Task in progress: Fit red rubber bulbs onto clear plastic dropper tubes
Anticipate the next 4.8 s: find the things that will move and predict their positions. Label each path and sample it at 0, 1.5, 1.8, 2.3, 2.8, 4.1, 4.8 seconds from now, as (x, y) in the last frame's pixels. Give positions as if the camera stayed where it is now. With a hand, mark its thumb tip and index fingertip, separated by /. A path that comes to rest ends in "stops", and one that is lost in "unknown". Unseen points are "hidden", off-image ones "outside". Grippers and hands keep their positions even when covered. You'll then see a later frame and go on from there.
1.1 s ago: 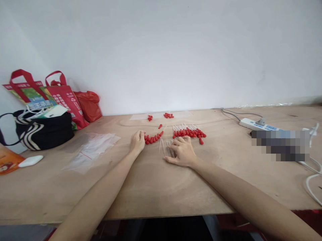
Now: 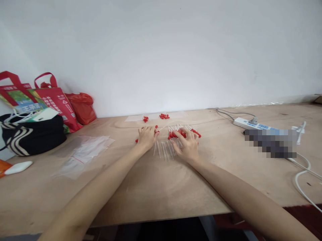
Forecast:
red rubber bulb: hidden (161, 151) (161, 151) (142, 141) (140, 139) hidden hidden
clear dropper tube: hidden (166, 151) (166, 151) (171, 141) (168, 144) hidden hidden
left hand: (158, 133)/(156, 133) (157, 151)/(161, 153) (156, 151)/(160, 152) (141, 143)/(144, 138) (144, 138)/(143, 136) (169, 154)/(173, 146) (167, 158)/(164, 137)
right hand: (173, 141)/(173, 132) (169, 151)/(168, 152) (168, 150)/(168, 152) (175, 142)/(174, 141) (171, 146)/(169, 146) (176, 132)/(179, 132) (183, 128)/(182, 129)

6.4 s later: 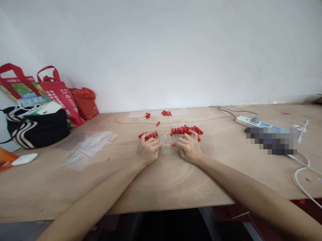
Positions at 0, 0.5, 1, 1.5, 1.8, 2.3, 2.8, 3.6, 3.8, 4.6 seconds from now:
red rubber bulb: (174, 145) (194, 132) (193, 136) (189, 138) (189, 138) (189, 138) hidden hidden hidden hidden
clear dropper tube: (163, 145) (160, 135) (163, 140) (163, 143) hidden hidden hidden hidden hidden hidden
red rubber bulb: hidden hidden hidden hidden hidden (193, 124) (171, 144) (171, 146) (171, 146) (189, 133)
clear dropper tube: hidden hidden hidden hidden hidden hidden (164, 144) (165, 146) (165, 146) (156, 137)
left hand: (160, 144)/(161, 146) (155, 140)/(161, 135) (162, 144)/(164, 142) (165, 153)/(165, 142) (165, 152)/(164, 141) (163, 147)/(163, 138) (162, 144)/(164, 142) (162, 145)/(163, 147) (162, 145)/(162, 147) (152, 140)/(155, 136)
right hand: (180, 144)/(178, 146) (193, 131)/(192, 129) (194, 138)/(194, 137) (195, 129)/(196, 130) (190, 128)/(192, 131) (194, 125)/(194, 126) (175, 144)/(173, 144) (173, 147)/(174, 147) (173, 146)/(175, 146) (188, 132)/(186, 131)

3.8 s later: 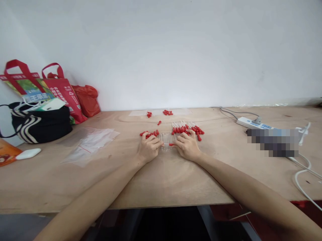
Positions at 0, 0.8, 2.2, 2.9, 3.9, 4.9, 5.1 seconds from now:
red rubber bulb: (172, 145) (190, 133) hidden hidden hidden hidden hidden
clear dropper tube: (166, 145) (157, 135) (161, 141) hidden hidden hidden hidden
red rubber bulb: hidden hidden (198, 128) (172, 141) (171, 145) (194, 135) (193, 136)
clear dropper tube: hidden hidden hidden (165, 141) (166, 146) (155, 132) (156, 135)
left hand: (163, 144)/(163, 145) (153, 138)/(156, 135) (164, 143)/(164, 138) (164, 142)/(166, 137) (165, 145)/(165, 146) (151, 138)/(156, 131) (155, 137)/(159, 135)
right hand: (174, 145)/(175, 145) (189, 132)/(187, 131) (197, 127)/(198, 129) (176, 142)/(174, 140) (176, 145)/(174, 149) (195, 133)/(194, 131) (193, 135)/(195, 136)

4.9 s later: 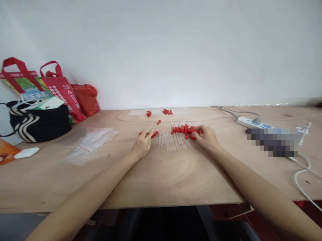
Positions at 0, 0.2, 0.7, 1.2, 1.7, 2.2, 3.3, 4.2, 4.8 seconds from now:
clear dropper tube: (154, 132) (155, 134) (159, 140) hidden hidden hidden hidden hidden hidden
red rubber bulb: hidden hidden hidden hidden (188, 125) (178, 139) (175, 146) (194, 134) (191, 136)
clear dropper tube: hidden hidden hidden hidden hidden (169, 139) (168, 146) (157, 134) (160, 140)
left hand: (150, 138)/(156, 130) (154, 136)/(158, 134) (163, 142)/(163, 138) (166, 149)/(164, 138) (154, 134)/(157, 133) (165, 145)/(167, 135) (165, 144)/(166, 146) (158, 135)/(161, 131) (167, 145)/(167, 136)
right hand: (195, 133)/(194, 131) (193, 134)/(195, 135) (200, 132)/(200, 134) (196, 128)/(196, 129) (185, 124)/(188, 128) (179, 141)/(178, 139) (176, 147)/(178, 149) (195, 132)/(196, 132) (190, 135)/(190, 137)

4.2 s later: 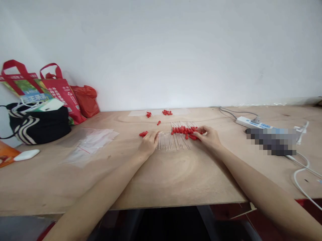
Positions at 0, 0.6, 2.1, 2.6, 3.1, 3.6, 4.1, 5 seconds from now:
red rubber bulb: hidden hidden (172, 142) (171, 145) (171, 144) (192, 138) (195, 132) (195, 136)
clear dropper tube: hidden hidden (166, 143) (166, 145) (166, 145) (154, 140) (158, 133) (161, 139)
left hand: (158, 135)/(161, 132) (168, 145)/(167, 137) (167, 144)/(168, 142) (166, 145)/(166, 145) (166, 144)/(165, 146) (155, 140)/(155, 141) (153, 137)/(159, 132) (166, 145)/(165, 138)
right hand: (195, 133)/(196, 132) (190, 136)/(190, 137) (175, 144)/(171, 141) (174, 144)/(173, 146) (176, 145)/(176, 147) (190, 136)/(189, 137) (196, 130)/(194, 128) (195, 136)/(196, 136)

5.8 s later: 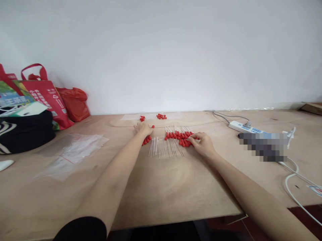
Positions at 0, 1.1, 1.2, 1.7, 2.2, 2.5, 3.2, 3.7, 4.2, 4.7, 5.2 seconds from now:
red rubber bulb: (152, 127) (124, 144) (124, 145) (128, 150) (133, 157) stops
red rubber bulb: hidden (178, 135) (178, 136) (172, 150) (167, 153) (167, 152) (170, 156) (185, 146) (194, 137) (192, 141) (191, 142)
clear dropper tube: hidden hidden hidden (161, 149) (160, 153) (160, 152) (161, 156) (152, 151) (163, 140) (167, 144) (167, 148)
left hand: (155, 128)/(151, 130) (132, 145)/(128, 144) (131, 145)/(128, 144) (155, 154)/(154, 146) (162, 153)/(163, 153) (161, 152)/(159, 153) (161, 154)/(158, 157) (153, 151)/(151, 153) (160, 145)/(167, 139) (170, 149)/(172, 141) (173, 157)/(171, 143)
right hand: (190, 138)/(190, 140) (176, 135)/(176, 137) (177, 135)/(178, 137) (176, 152)/(176, 151) (169, 157)/(169, 151) (168, 154)/(168, 152) (172, 157)/(172, 158) (183, 148)/(183, 150) (194, 137)/(194, 136) (191, 140)/(194, 142) (193, 140)/(195, 141)

